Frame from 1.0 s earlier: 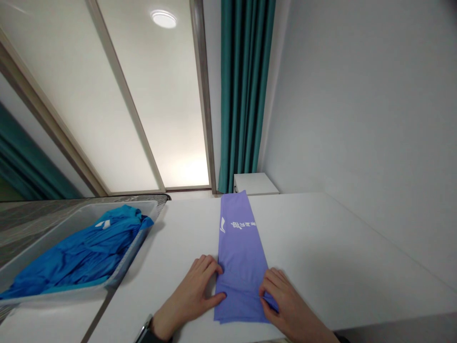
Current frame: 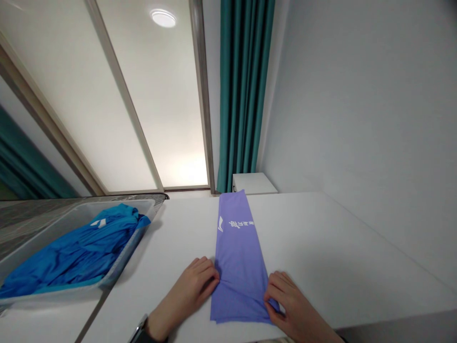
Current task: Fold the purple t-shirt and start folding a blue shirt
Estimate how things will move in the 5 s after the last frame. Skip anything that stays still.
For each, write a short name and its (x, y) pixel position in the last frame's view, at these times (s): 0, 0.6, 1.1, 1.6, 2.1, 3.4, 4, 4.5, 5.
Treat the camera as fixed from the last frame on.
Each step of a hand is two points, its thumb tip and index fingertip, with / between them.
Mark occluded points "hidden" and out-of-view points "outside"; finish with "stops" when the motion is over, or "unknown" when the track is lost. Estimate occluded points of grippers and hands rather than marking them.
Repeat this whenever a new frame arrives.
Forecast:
left hand: (217, 279)/(218, 287) (237, 260)/(246, 245) (247, 262)/(245, 240) (237, 254)/(237, 232) (251, 291)/(252, 250) (226, 311)/(237, 293) (214, 316)/(216, 326) (209, 313)/(210, 326) (232, 313)/(239, 319)
right hand: (271, 301)/(268, 308) (267, 275)/(254, 269) (252, 283)/(248, 258) (250, 286)/(247, 257) (263, 290)/(255, 261) (267, 310)/(258, 286) (273, 319)/(269, 323) (274, 320)/(271, 325) (275, 312)/(271, 316)

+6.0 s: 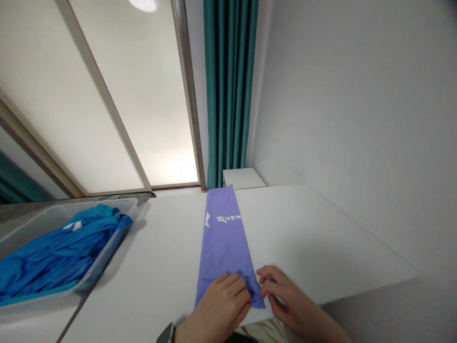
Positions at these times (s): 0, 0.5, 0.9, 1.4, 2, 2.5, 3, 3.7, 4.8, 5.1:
left hand: (250, 304)/(248, 306) (246, 295)/(248, 300) (249, 313)/(257, 310) (248, 320)/(258, 309) (232, 298)/(244, 290) (222, 328)/(233, 269) (199, 289)/(222, 267) (208, 265)/(204, 285) (212, 248)/(206, 235) (210, 262)/(206, 247)
right hand: (279, 302)/(263, 306) (270, 298)/(256, 297) (268, 301)/(261, 307) (264, 297)/(260, 306) (268, 304)/(248, 294) (255, 282)/(249, 284) (249, 259)/(247, 261) (244, 246)/(247, 250) (237, 231)/(232, 227) (236, 240)/(232, 235)

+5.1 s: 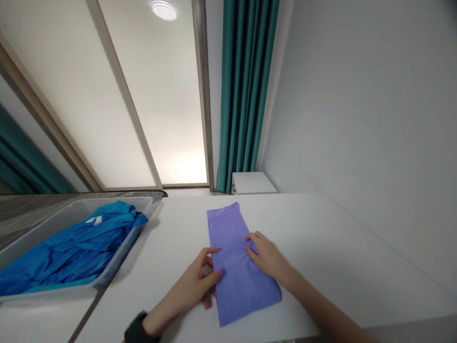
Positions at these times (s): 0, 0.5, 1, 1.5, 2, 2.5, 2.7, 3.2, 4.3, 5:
left hand: (223, 269)/(218, 253) (220, 232)/(224, 238) (223, 249)/(223, 256) (218, 257)/(215, 258) (216, 248)/(215, 252) (214, 239)/(219, 243) (215, 242)/(219, 246) (215, 243)/(219, 247) (222, 258)/(224, 256) (222, 254)/(228, 245)
right hand: (249, 248)/(244, 242) (249, 246)/(244, 244) (251, 244)/(244, 245) (248, 246)/(247, 246) (248, 242)/(248, 246) (247, 241)/(244, 242) (245, 241)/(242, 241) (231, 244)/(230, 245) (248, 248)/(243, 246) (245, 246)/(241, 246)

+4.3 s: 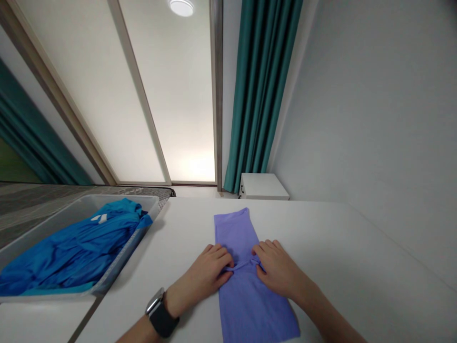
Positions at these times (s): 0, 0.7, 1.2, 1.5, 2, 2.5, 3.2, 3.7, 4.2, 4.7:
left hand: (229, 273)/(232, 271) (230, 268)/(238, 258) (229, 259)/(234, 262) (223, 255)/(226, 261) (259, 330)/(270, 285) (251, 325)/(263, 281) (246, 325)/(261, 282) (229, 261)/(236, 254) (256, 253)/(259, 253) (254, 255)/(256, 257)
right hand: (260, 264)/(254, 260) (256, 261)/(252, 260) (252, 252)/(253, 256) (251, 253)/(252, 256) (252, 253)/(252, 257) (250, 253)/(251, 256) (262, 242)/(257, 243) (269, 240)/(263, 243) (273, 248)/(265, 251) (272, 253)/(266, 253)

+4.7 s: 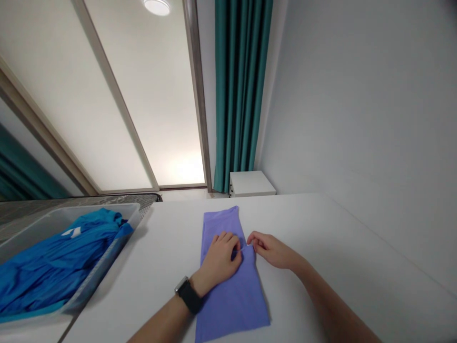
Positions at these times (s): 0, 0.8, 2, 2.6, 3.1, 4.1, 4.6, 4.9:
left hand: (237, 251)/(239, 253) (234, 260)/(237, 259) (239, 254)/(246, 255) (241, 252)/(248, 249) (241, 251)/(247, 250) (219, 227)/(224, 226) (213, 251)/(216, 248) (215, 258)/(218, 252)
right hand: (255, 247)/(249, 248) (252, 251)/(252, 253) (255, 251)/(249, 257) (247, 249)/(249, 253) (253, 241)/(252, 246) (248, 246)/(250, 253) (247, 251)/(249, 254) (247, 254)/(248, 255)

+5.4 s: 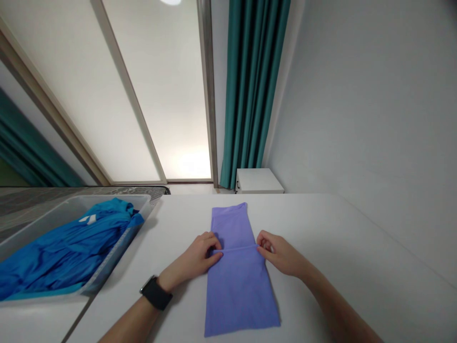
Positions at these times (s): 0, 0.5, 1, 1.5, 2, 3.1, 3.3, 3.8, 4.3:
purple t-shirt: (237, 261) (237, 260) (236, 260) (236, 261) (237, 261) (236, 263) (236, 263) (235, 264) (231, 254)
left hand: (222, 253)/(220, 256) (220, 249)/(219, 254) (219, 250)/(217, 255) (211, 237)/(212, 240) (224, 251)/(232, 252) outside/(244, 298) outside/(243, 295) (199, 278)/(223, 257) (211, 296)/(220, 269)
right hand: (260, 249)/(259, 251) (256, 247)/(252, 246) (257, 246)/(253, 248) (259, 246)/(254, 248) (265, 241)/(251, 244) outside/(238, 296) (245, 336)/(239, 310) (247, 319)/(236, 308) (253, 268)/(237, 261)

